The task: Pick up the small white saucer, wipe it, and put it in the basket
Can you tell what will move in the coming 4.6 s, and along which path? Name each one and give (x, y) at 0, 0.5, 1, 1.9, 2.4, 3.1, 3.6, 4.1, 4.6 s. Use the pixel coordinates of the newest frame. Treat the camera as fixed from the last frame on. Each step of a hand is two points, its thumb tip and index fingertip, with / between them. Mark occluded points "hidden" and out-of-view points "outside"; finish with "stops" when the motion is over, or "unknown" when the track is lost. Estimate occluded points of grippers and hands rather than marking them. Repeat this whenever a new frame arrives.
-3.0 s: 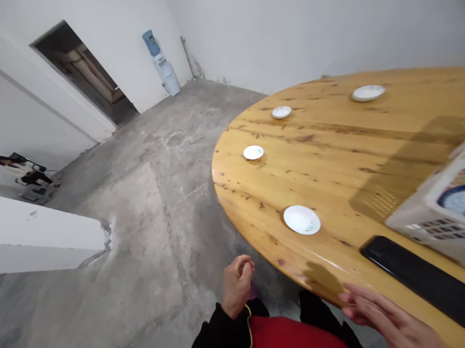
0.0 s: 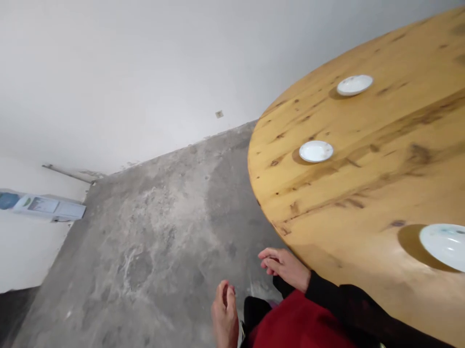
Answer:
small white saucer: (355, 85) (355, 85) (355, 85) (355, 85) (355, 85) (335, 116) (313, 150) (314, 146) (298, 158)
left hand: (231, 289)/(230, 285) (212, 226)/(214, 225) (235, 191)/(239, 194) (286, 116)/(287, 121) (330, 85)/(323, 94) (324, 104)/(320, 108) (309, 136)/(305, 138) (313, 134)/(312, 134) (300, 143)/(297, 149)
right hand: (267, 262)/(260, 262) (251, 229)/(248, 229) (253, 206)/(253, 209) unknown

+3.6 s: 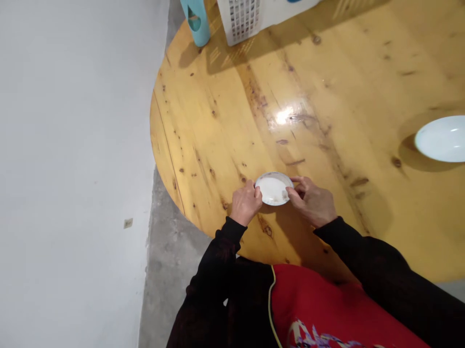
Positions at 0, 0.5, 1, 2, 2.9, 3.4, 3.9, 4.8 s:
small white saucer: (274, 189) (264, 184) (279, 206) outside (455, 131) (435, 136) outside outside
left hand: (257, 188)/(253, 189) (252, 182)/(248, 180) (267, 201)/(266, 202) outside (455, 145)/(427, 142) (444, 148)/(413, 147) outside/(455, 130) unknown
right hand: (289, 188)/(290, 180) (283, 181)/(283, 176) (297, 211)/(293, 210) outside outside outside/(450, 114) outside unknown

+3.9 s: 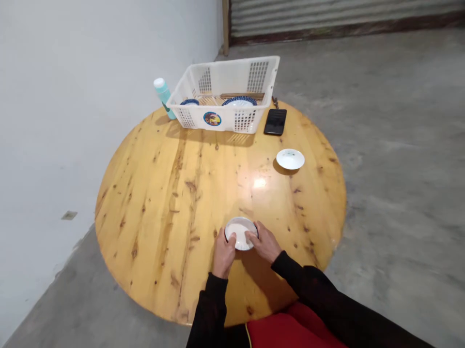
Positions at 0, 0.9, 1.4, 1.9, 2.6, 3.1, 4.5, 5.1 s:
small white saucer: (240, 233) (464, 251) (372, 172) (306, 147) (301, 147) (300, 147) (357, 84) (326, 34)
left hand: (233, 233)/(233, 230) (411, 244)/(398, 246) (347, 178)/(344, 184) (296, 158)/(286, 158) (292, 158)/(280, 160) (290, 158)/(278, 159) (346, 93)/(330, 104) (316, 40)/(309, 57)
right hand: (247, 231)/(251, 231) (464, 246)/(416, 238) (369, 172)/(349, 175) (310, 148)/(301, 149) (303, 146)/(293, 152) (301, 146)/(289, 151) (345, 87)/(323, 110) (328, 37)/(295, 66)

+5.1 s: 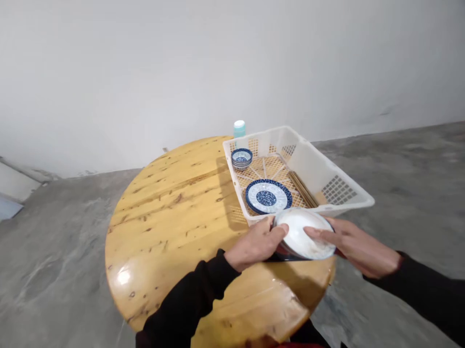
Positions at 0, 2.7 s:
small white saucer: (304, 233) (276, 153)
left hand: (290, 225)/(289, 230) (248, 191)/(251, 188)
right hand: (303, 239)/(296, 223) (329, 247)/(319, 225)

